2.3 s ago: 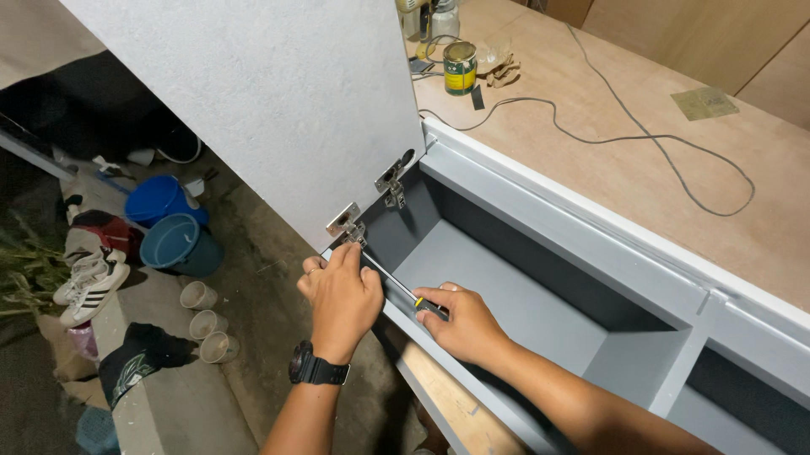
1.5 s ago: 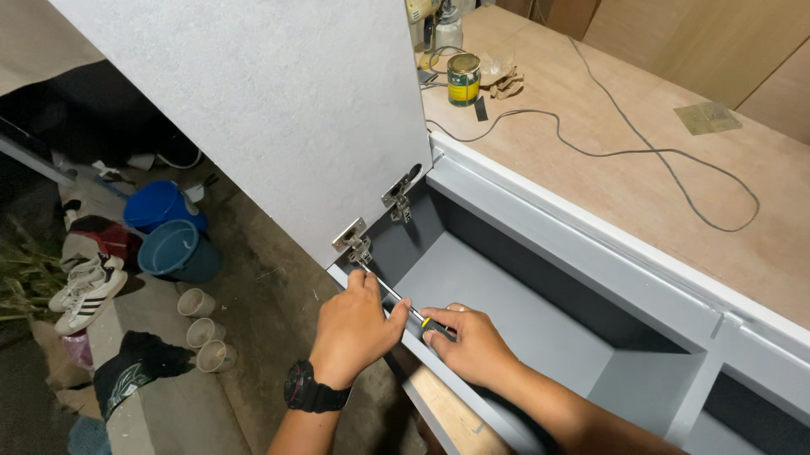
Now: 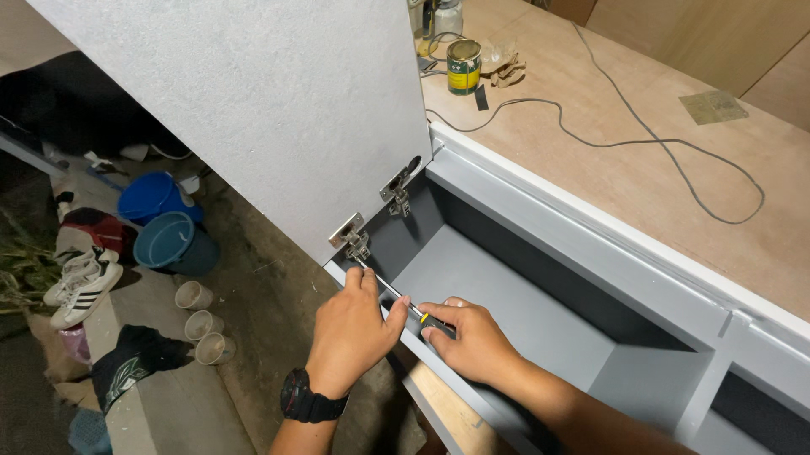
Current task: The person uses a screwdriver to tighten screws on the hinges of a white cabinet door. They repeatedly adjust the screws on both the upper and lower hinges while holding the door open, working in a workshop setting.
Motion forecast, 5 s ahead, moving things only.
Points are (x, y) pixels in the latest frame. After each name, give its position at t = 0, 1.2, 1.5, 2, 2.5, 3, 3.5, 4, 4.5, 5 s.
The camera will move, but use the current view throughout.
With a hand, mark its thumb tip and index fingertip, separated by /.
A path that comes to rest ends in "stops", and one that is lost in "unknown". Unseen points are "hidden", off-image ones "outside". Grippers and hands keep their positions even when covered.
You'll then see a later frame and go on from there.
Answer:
left hand: (403, 298)/(368, 272) (409, 320)/(428, 313) (403, 314)/(426, 312) (405, 315)/(424, 308) (406, 313)/(425, 304) (405, 311)/(422, 301) (407, 308)/(424, 295) (406, 308)/(424, 300) stops
right hand: (425, 330)/(417, 309) (437, 343)/(451, 316) (458, 309)/(445, 321) (441, 336)/(448, 316) (460, 312)/(444, 312) (450, 308)/(442, 319) (448, 333)/(448, 313) (459, 304)/(443, 309) (435, 338)/(446, 311) (441, 319)/(445, 322)

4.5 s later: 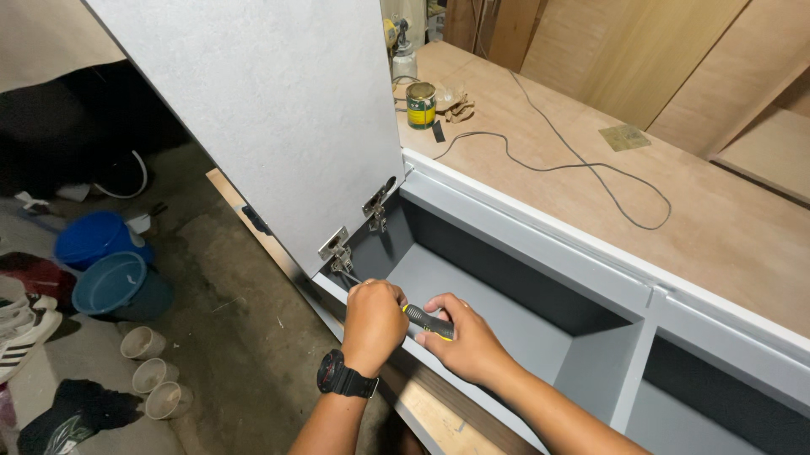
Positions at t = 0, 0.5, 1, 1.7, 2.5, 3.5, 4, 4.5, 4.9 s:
right hand: (420, 338)/(427, 313) (424, 320)/(427, 323) (426, 304)/(425, 323) (422, 322)/(424, 313) (421, 324)/(424, 310) (423, 329)/(421, 306) (419, 330)/(419, 310) (429, 323)/(427, 308) (426, 330)/(425, 304)

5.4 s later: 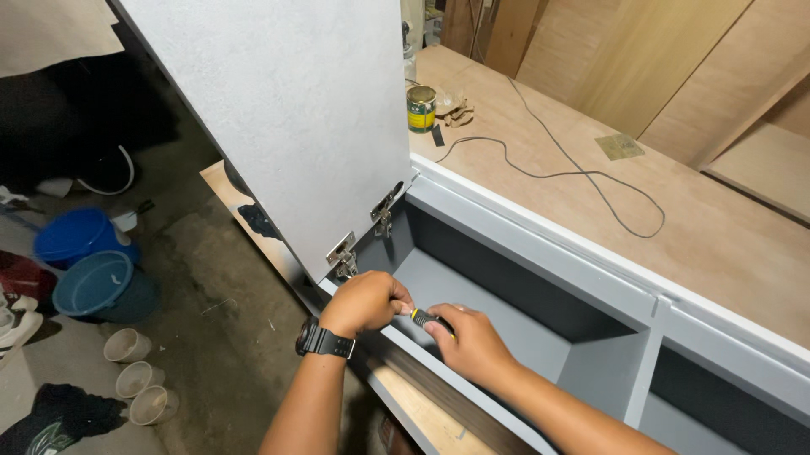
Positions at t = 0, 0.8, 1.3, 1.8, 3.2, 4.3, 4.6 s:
black and yellow screwdriver: (414, 313) (411, 320) (414, 319) (414, 317) (416, 313) (418, 329) (507, 375)
left hand: (406, 307)/(409, 314) (393, 326)/(405, 322) (401, 321)/(407, 317) (398, 318)/(405, 315) (409, 312)/(417, 306) (413, 296)/(423, 291) (496, 361)/(505, 350)
right hand: (429, 325)/(428, 313) (423, 341)/(418, 320) (423, 339)/(421, 321) (423, 338)/(421, 314) (427, 323)/(413, 314) (419, 321)/(413, 320) (524, 391)/(504, 371)

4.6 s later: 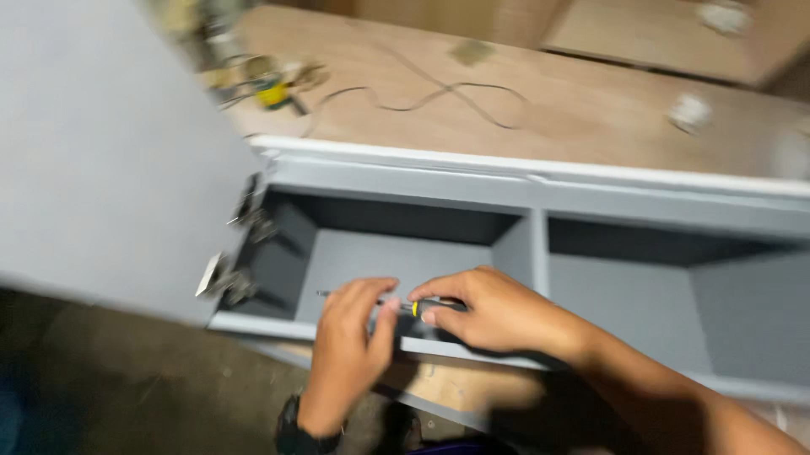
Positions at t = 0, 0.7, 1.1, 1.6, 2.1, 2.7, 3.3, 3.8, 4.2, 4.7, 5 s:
black and yellow screwdriver: (411, 308) outside outside outside (500, 341) (425, 303) (420, 309) (407, 303) (368, 286) (339, 292) (334, 291)
small metal screw: hidden hidden hidden (586, 405) (356, 336) (288, 299) (301, 304) (293, 300) (264, 264) (239, 278) (242, 278)
left hand: (392, 304)/(398, 288) (571, 400)/(564, 402) (566, 379)/(565, 373) (584, 406)/(583, 396) (335, 345)/(342, 330) (276, 297)/(294, 280) (295, 303)/(294, 288) (291, 294)/(285, 282) (301, 291)/(272, 288) (316, 282)/(294, 276) (315, 283)/(289, 277)
right hand: (429, 315)/(409, 305) outside outside outside (532, 358)/(500, 327) (447, 317)/(423, 295) (441, 314)/(414, 305) (426, 308)/(402, 303) (383, 293)/(362, 284) (352, 299)/(334, 290) (347, 298)/(330, 288)

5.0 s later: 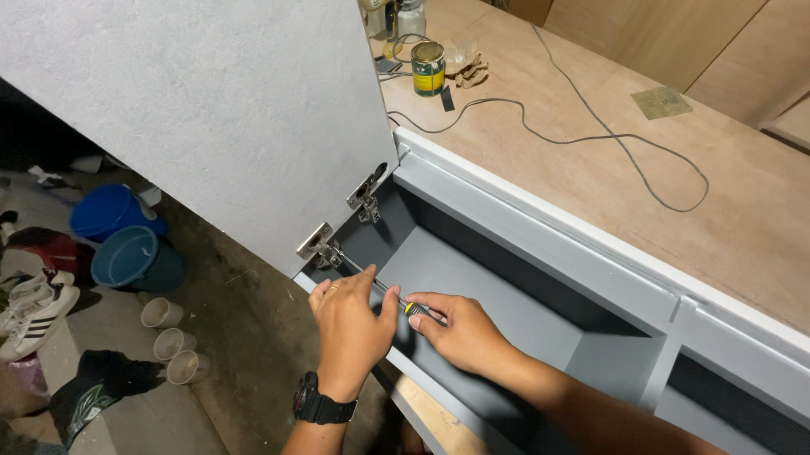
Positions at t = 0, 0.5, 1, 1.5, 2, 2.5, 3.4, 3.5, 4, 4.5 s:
left hand: (393, 290)/(375, 271) (393, 288)/(374, 268) (393, 288)/(374, 267) (393, 287)/(372, 267) (400, 299)/(417, 303) (370, 309)/(401, 294) (380, 301)/(399, 295) stops
right hand: (414, 320)/(404, 299) (412, 317)/(403, 297) (411, 318)/(404, 296) (410, 316)/(401, 295) (418, 293)/(421, 297) (426, 299)/(421, 312) (414, 349)/(427, 298) (428, 336)/(424, 309) (445, 309)/(428, 312) (423, 322)/(430, 309)

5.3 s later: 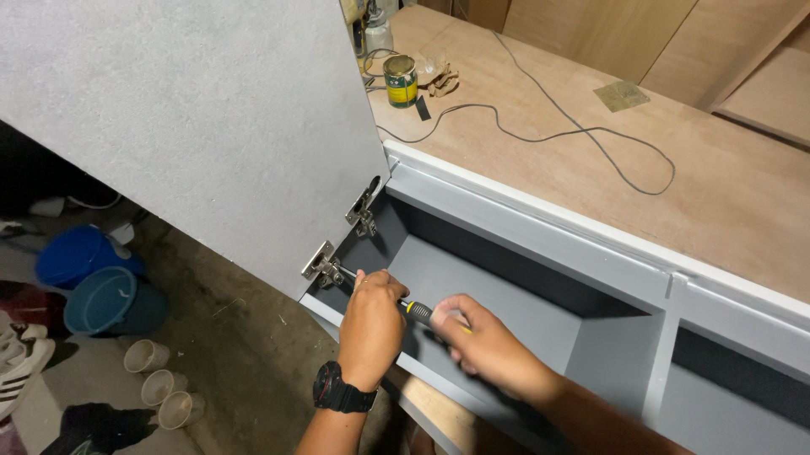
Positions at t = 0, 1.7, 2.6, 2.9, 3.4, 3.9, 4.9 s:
black and yellow screwdriver: (409, 306) (406, 302) (406, 305) (405, 304) (596, 425) outside outside
left hand: (382, 313)/(407, 293) (393, 313)/(412, 290) (384, 316)/(417, 284) (381, 309)/(412, 280) (517, 349)/(536, 339) outside outside
right hand: (438, 326)/(435, 311) (423, 311)/(410, 305) (416, 315)/(409, 298) (413, 303)/(409, 300) (616, 454)/(572, 411) outside outside

